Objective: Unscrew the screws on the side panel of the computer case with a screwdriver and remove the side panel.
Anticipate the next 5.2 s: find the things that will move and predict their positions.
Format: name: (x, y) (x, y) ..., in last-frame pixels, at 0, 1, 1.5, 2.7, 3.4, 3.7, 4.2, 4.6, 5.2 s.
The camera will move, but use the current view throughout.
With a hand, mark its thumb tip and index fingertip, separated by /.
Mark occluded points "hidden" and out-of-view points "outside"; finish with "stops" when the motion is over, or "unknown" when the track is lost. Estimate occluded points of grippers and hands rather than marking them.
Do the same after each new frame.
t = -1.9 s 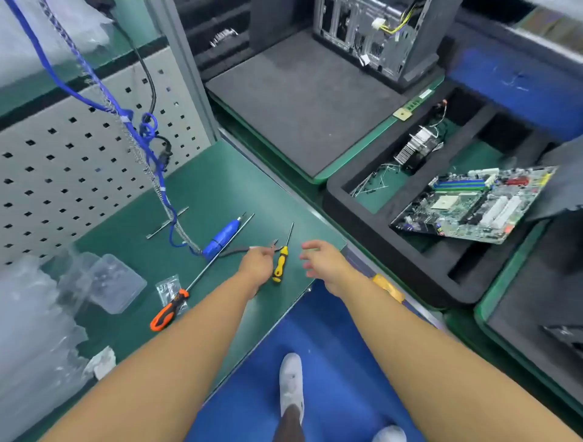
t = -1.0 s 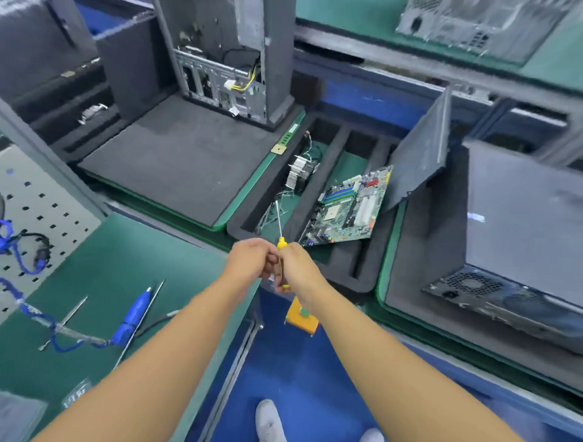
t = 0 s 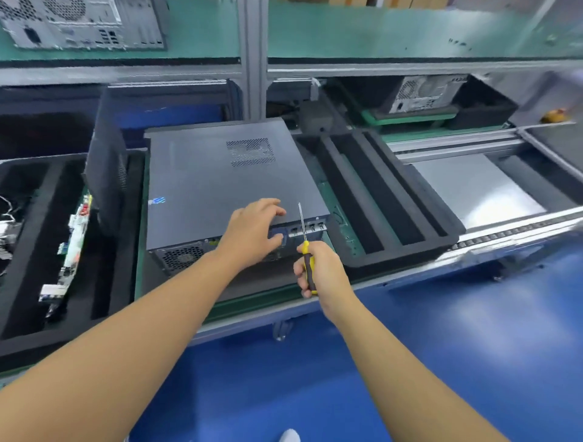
yellow and black screwdriver: (306, 248) (334, 247) (335, 246) (335, 255) stops
left hand: (279, 234)/(283, 214) (316, 221)/(320, 213) (318, 221)/(321, 214) (309, 228)/(322, 203) (308, 225)/(322, 202) stops
right hand: (305, 251)/(295, 251) (334, 249)/(327, 246) (336, 248)/(327, 245) (335, 250)/(326, 264) (336, 262)/(322, 272) (329, 261)/(339, 264) (336, 261)/(340, 258) (338, 261)/(327, 268) (338, 259)/(330, 262)

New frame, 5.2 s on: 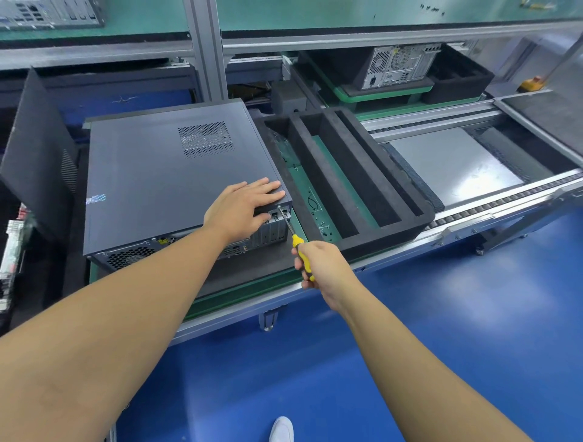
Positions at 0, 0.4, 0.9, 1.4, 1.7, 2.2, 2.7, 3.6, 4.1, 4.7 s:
yellow and black screwdriver: (298, 242) (300, 242) (298, 245) (298, 241) (298, 243) (299, 243) (311, 238) (193, 256) (178, 276) (168, 285)
left hand: (268, 212)/(283, 188) (264, 211)/(283, 190) (262, 212)/(267, 217) (284, 211)/(286, 212) (283, 210)/(287, 211) (281, 205)/(288, 211) (272, 217)/(276, 215) (154, 255)/(170, 253) (164, 248)/(171, 246) (158, 250)/(167, 248)
right hand: (301, 249)/(292, 253) (307, 248)/(291, 256) (302, 246)/(296, 251) (292, 252)/(296, 239) (301, 246)/(288, 253) (301, 238)/(290, 245) (311, 238)/(304, 241) (194, 254)/(187, 261) (179, 277)/(173, 281) (168, 284)/(154, 297)

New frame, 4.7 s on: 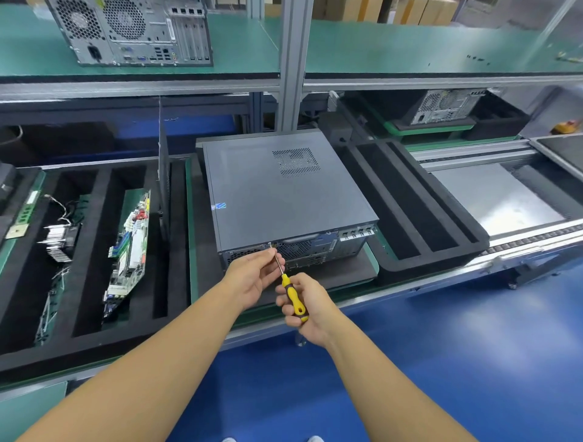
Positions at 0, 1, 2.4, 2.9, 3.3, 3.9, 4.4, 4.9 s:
left hand: (273, 253)/(279, 252) (280, 257)/(281, 261) (248, 209)/(246, 220) (270, 224)/(276, 216) (270, 226)/(276, 217) (287, 250)/(278, 264) (278, 261)/(282, 264) (278, 263)/(281, 263)
right hand: (287, 281)/(275, 291) (280, 278)/(268, 300) (286, 279)/(273, 292) (287, 277)/(276, 294) (283, 278)/(292, 287) (280, 291)/(287, 293) (279, 289)/(269, 302) (281, 284)/(270, 301)

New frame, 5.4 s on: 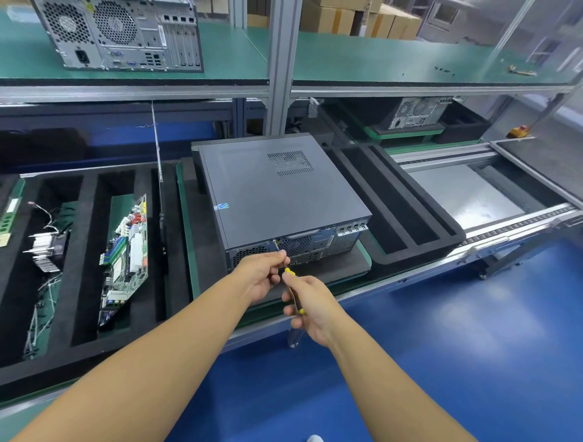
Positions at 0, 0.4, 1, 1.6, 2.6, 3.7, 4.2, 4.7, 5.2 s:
yellow and black screwdriver: (289, 274) (293, 272) (292, 275) (311, 265) (415, 204) (352, 175) (302, 206) (308, 215) (314, 225)
left hand: (286, 255)/(288, 257) (284, 248)/(285, 251) (274, 240)/(282, 244) (270, 261)/(274, 255) (387, 238)/(392, 236) (334, 198)/(316, 175) (295, 246)/(287, 197) (295, 244)/(283, 196) (285, 245)/(287, 200)
right hand: (285, 275)/(284, 286) (290, 279)/(293, 282) (292, 277)/(290, 280) (310, 273)/(304, 274) (415, 210)/(405, 212) (349, 182)/(349, 183) (300, 215)/(305, 207) (310, 241)/(304, 196) (317, 244)/(309, 209)

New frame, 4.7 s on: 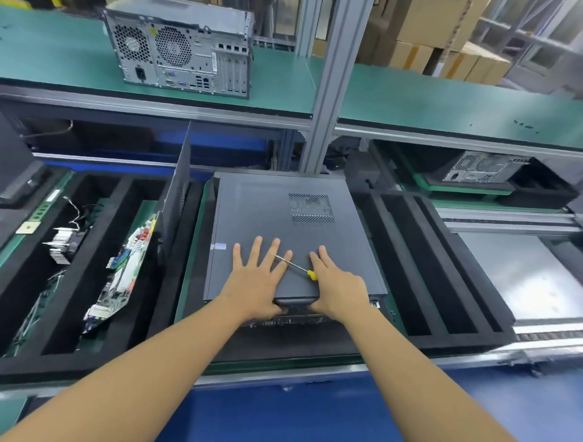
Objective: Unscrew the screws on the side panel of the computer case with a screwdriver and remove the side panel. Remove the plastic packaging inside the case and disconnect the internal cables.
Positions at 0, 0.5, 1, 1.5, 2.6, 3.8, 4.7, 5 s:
yellow and black screwdriver: (312, 275) (316, 288) (315, 286) (335, 242) (483, 142) (511, 178) (444, 168) (366, 175)
dark gray vented side panel: (290, 234) (292, 236) (292, 236) (299, 209) (416, 106) (462, 214) (477, 215) (477, 215)
left hand: (288, 306)/(288, 248) (277, 305)/(291, 254) (276, 302)/(282, 252) (276, 237)/(277, 225) (306, 192)/(306, 194) (428, 199)/(435, 205) (397, 194)/(405, 197) (337, 193)/(347, 191)
right hand: (307, 306)/(312, 252) (314, 311)/(316, 268) (318, 307)/(312, 271) (339, 251)/(338, 243) (480, 137)/(479, 144) (508, 185)/(513, 189) (440, 170)/(438, 177) (360, 178)/(363, 187)

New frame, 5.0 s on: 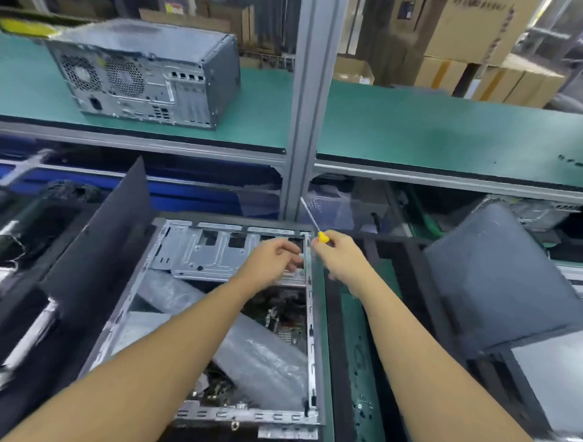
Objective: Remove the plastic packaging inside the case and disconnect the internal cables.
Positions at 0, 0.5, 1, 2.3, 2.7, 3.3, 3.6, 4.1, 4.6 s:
yellow and black screwdriver: (322, 237) (234, 287) (225, 309) (236, 289) (252, 229) (157, 244) outside outside outside
translucent plastic packaging: (239, 346) (239, 346) (219, 339) (221, 336) (207, 234) (116, 264) outside outside outside
left hand: (287, 256)/(299, 256) (205, 277)/(215, 279) (167, 259)/(180, 253) (152, 252)/(161, 250) (180, 232)/(198, 222) (136, 252)/(145, 234) outside outside outside
right hand: (314, 242)/(318, 252) (214, 301)/(231, 300) (197, 334)/(224, 298) (224, 307)/(232, 303) (221, 238)/(230, 229) (115, 252)/(128, 231) outside outside unknown

